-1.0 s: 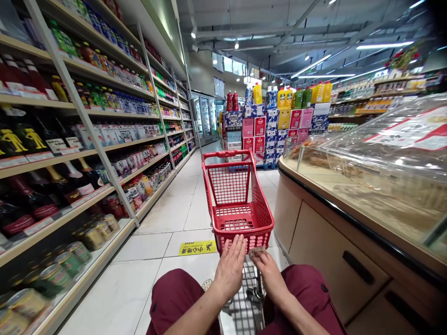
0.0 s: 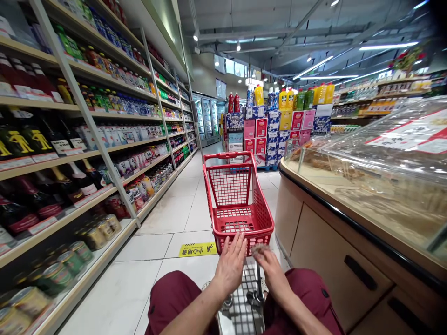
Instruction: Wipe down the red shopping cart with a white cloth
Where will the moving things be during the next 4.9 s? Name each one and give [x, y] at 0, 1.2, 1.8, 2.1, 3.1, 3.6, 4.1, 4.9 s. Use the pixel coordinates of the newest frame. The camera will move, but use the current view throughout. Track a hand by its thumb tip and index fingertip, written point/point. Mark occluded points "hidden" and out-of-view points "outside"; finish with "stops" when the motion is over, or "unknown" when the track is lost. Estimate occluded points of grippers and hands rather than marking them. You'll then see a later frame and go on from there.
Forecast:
white cloth: [260, 249] [226, 239] [239, 230] [239, 231] [260, 223] [254, 222] [249, 222] [227, 230]
left hand: [237, 259]/[246, 238] [215, 251]/[218, 228] [219, 253]/[225, 230] [222, 255]/[226, 232] [230, 257]/[230, 232] [227, 255]/[226, 231] [229, 255]/[231, 231] [221, 254]/[221, 230]
right hand: [265, 256]/[252, 246] [232, 254]/[220, 244] [248, 242]/[235, 231] [247, 243]/[233, 231] [265, 234]/[257, 222] [261, 235]/[250, 222] [252, 235]/[243, 223] [241, 241]/[230, 230]

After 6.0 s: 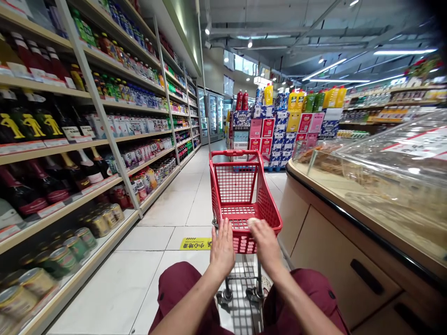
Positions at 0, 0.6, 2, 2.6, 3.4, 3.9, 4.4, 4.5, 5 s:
white cloth: [252, 222] [276, 218] [265, 219] [240, 226] [236, 224] [235, 223] [241, 221] [265, 217] [255, 224]
left hand: [227, 246]/[229, 223] [234, 250]/[238, 228] [237, 251]/[239, 228] [231, 249]/[233, 226] [225, 246]/[226, 223] [226, 245]/[229, 224] [228, 246]/[230, 225] [230, 246]/[231, 224] [242, 238]/[241, 235]
right hand: [263, 237]/[251, 223] [275, 235]/[264, 219] [266, 235]/[257, 219] [257, 239]/[243, 225] [247, 236]/[235, 225] [243, 238]/[230, 228] [252, 232]/[240, 219] [264, 229]/[255, 214] [264, 235]/[252, 225]

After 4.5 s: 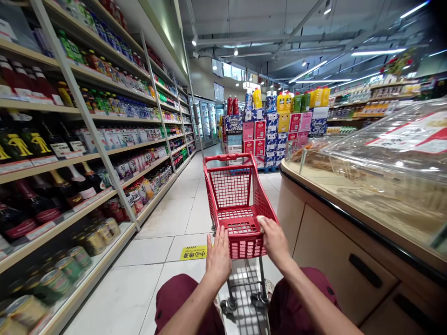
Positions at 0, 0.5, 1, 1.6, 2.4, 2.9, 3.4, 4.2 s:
red shopping cart: [238, 208] [238, 208] [232, 216] [221, 221] [216, 225] [213, 229] stops
white cloth: [261, 221] [251, 228] [277, 222] [252, 219] [233, 214] [218, 215] [172, 212] [194, 218]
left hand: [227, 253]/[227, 231] [239, 244]/[238, 241] [233, 235]/[235, 214] [229, 240]/[230, 217] [221, 241]/[221, 220] [188, 240]/[188, 216] [161, 242]/[160, 217] [176, 240]/[176, 215]
right hand: [261, 232]/[251, 218] [262, 239]/[249, 230] [286, 229]/[274, 223] [265, 228]/[252, 218] [247, 229]/[236, 214] [226, 233]/[215, 219] [174, 229]/[165, 211] [203, 231]/[192, 218]

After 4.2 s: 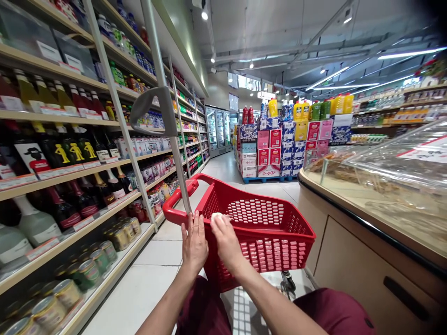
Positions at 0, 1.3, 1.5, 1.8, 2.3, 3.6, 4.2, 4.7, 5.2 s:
white cloth: [217, 219] [292, 225] [309, 233] [309, 230] [277, 248] [202, 226] [242, 249] [266, 231] [283, 246]
left hand: [201, 237]/[202, 215] [246, 244]/[246, 224] [246, 246]/[245, 224] [252, 252]/[254, 229] [240, 258]/[243, 236] [194, 259]/[189, 235] [219, 256]/[221, 232] [252, 256]/[256, 233] [263, 253]/[268, 231]
right hand: [226, 232]/[216, 218] [299, 242]/[290, 224] [314, 261]/[305, 240] [312, 262]/[303, 243] [280, 263]/[268, 250] [204, 252]/[194, 242] [246, 260]/[234, 250] [275, 257]/[263, 243] [291, 261]/[277, 246]

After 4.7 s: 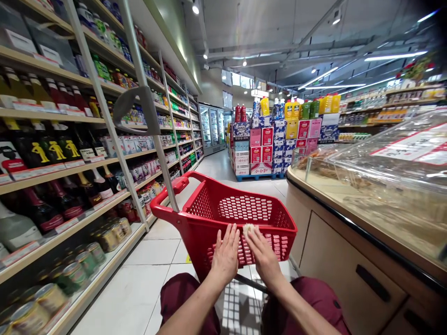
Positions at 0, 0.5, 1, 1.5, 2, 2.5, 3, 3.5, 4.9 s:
white cloth: [249, 230] [266, 244] [279, 239] [293, 217] [277, 225] [265, 227] [275, 226] [281, 228] [268, 225]
left hand: [236, 255]/[239, 233] [247, 252]/[251, 230] [256, 255]/[261, 235] [232, 239]/[233, 218] [224, 243]/[227, 224] [223, 243]/[225, 224] [225, 245]/[226, 225] [225, 245]/[227, 225] [217, 242]/[217, 222]
right hand: [257, 255]/[246, 242] [272, 258]/[260, 244] [289, 257]/[278, 240] [293, 237]/[288, 220] [279, 237]/[267, 221] [276, 243]/[263, 226] [282, 245]/[270, 227] [285, 238]/[276, 225] [275, 243]/[262, 223]

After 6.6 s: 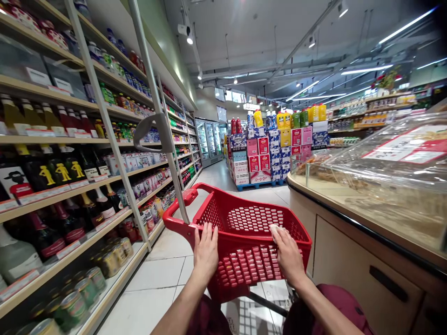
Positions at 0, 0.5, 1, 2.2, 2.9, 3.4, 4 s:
white cloth: [275, 229] [283, 231] [278, 232] [266, 234] [269, 231] [225, 232] [186, 227]
left hand: [214, 247]/[218, 229] [231, 253]/[233, 233] [244, 258]/[246, 235] [239, 253]/[237, 233] [224, 253]/[222, 232] [206, 250]/[208, 229] [174, 249]/[179, 225]
right hand: [278, 246]/[264, 226] [292, 248]/[279, 229] [290, 253]/[277, 234] [279, 252]/[263, 234] [273, 245]/[259, 227] [238, 248]/[223, 232] [193, 238]/[183, 225]

